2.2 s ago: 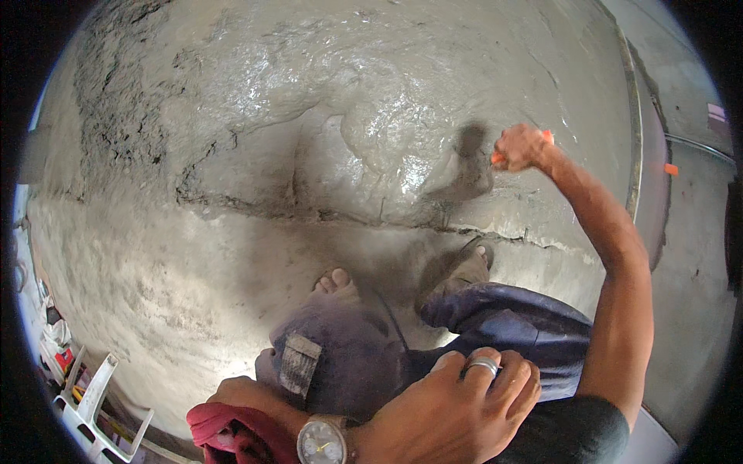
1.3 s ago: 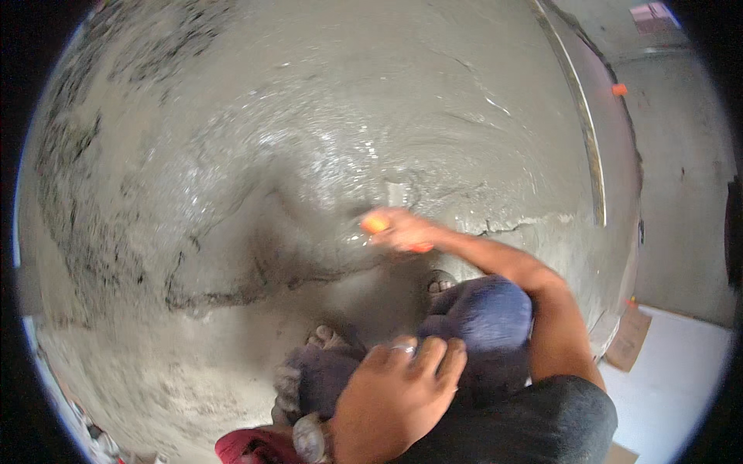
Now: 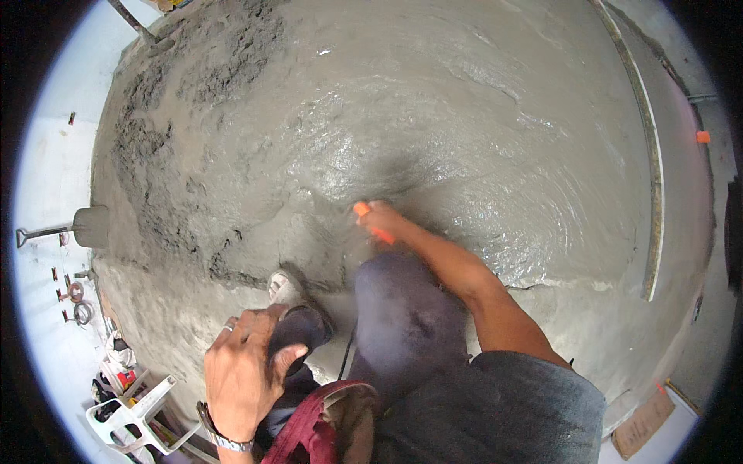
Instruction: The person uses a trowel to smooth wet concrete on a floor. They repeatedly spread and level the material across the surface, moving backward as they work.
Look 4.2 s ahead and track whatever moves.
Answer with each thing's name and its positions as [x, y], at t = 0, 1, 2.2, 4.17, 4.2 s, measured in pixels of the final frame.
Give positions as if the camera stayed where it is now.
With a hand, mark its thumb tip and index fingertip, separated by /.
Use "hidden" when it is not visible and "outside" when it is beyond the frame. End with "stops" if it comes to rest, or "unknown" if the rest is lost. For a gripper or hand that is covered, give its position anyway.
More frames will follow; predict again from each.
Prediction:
trowel with orange handle: [360, 209] [367, 231] [390, 241] [465, 283] [468, 282]
left hand: [302, 345]/[276, 311] [292, 325]/[271, 292] [288, 337]/[270, 310] [288, 315]/[272, 290] [288, 313]/[272, 288]
right hand: [357, 225]/[361, 218] [366, 243]/[372, 244] [398, 254]/[403, 245] [468, 289]/[473, 285] [469, 291]/[474, 286]

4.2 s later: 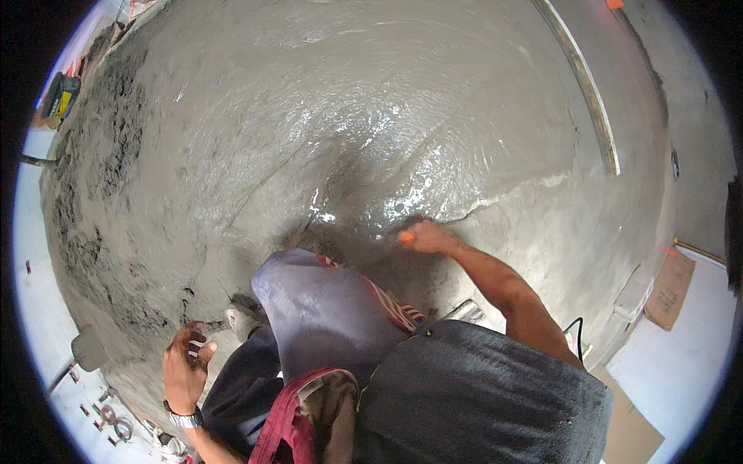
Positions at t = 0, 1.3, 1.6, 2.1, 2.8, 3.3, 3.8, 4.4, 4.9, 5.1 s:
trowel with orange handle: [402, 237] [424, 148] [512, 108] [291, 211] [358, 94] [217, 251] [351, 49] [228, 231] [329, 78] [265, 178]
left hand: [216, 345]/[199, 329] [224, 331]/[204, 313] [230, 334]/[211, 315] [230, 332]/[210, 311] [230, 369]/[204, 349] [238, 391]/[213, 373] [234, 397]/[207, 374] [240, 391]/[210, 369] [241, 388]/[213, 368] [240, 376]/[212, 355]
right hand: [405, 245]/[411, 238] [431, 156]/[438, 165] [505, 109]/[501, 120] [302, 217]/[308, 212] [353, 109]/[359, 112] [223, 265]/[229, 261] [339, 59]/[338, 63] [235, 245]/[243, 242] [322, 90]/[321, 91] [272, 193]/[278, 187]

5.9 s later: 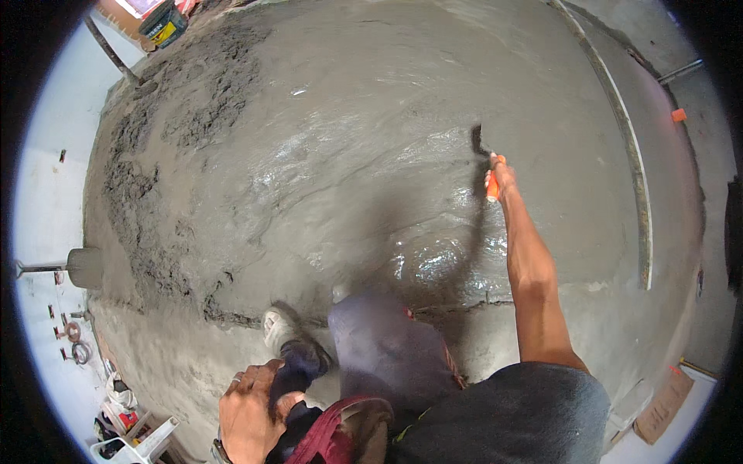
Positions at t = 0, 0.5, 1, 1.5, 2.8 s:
trowel with orange handle: [492, 157] [323, 282] [507, 175] [340, 279] [393, 230]
left hand: [305, 396]/[280, 365] [302, 388]/[275, 361] [315, 392]/[288, 358] [303, 389]/[275, 359] [317, 374]/[294, 351]
right hand: [489, 155]/[487, 164] [333, 286]/[345, 282] [506, 175]/[508, 192] [352, 282]/[357, 281] [389, 237]/[388, 246]

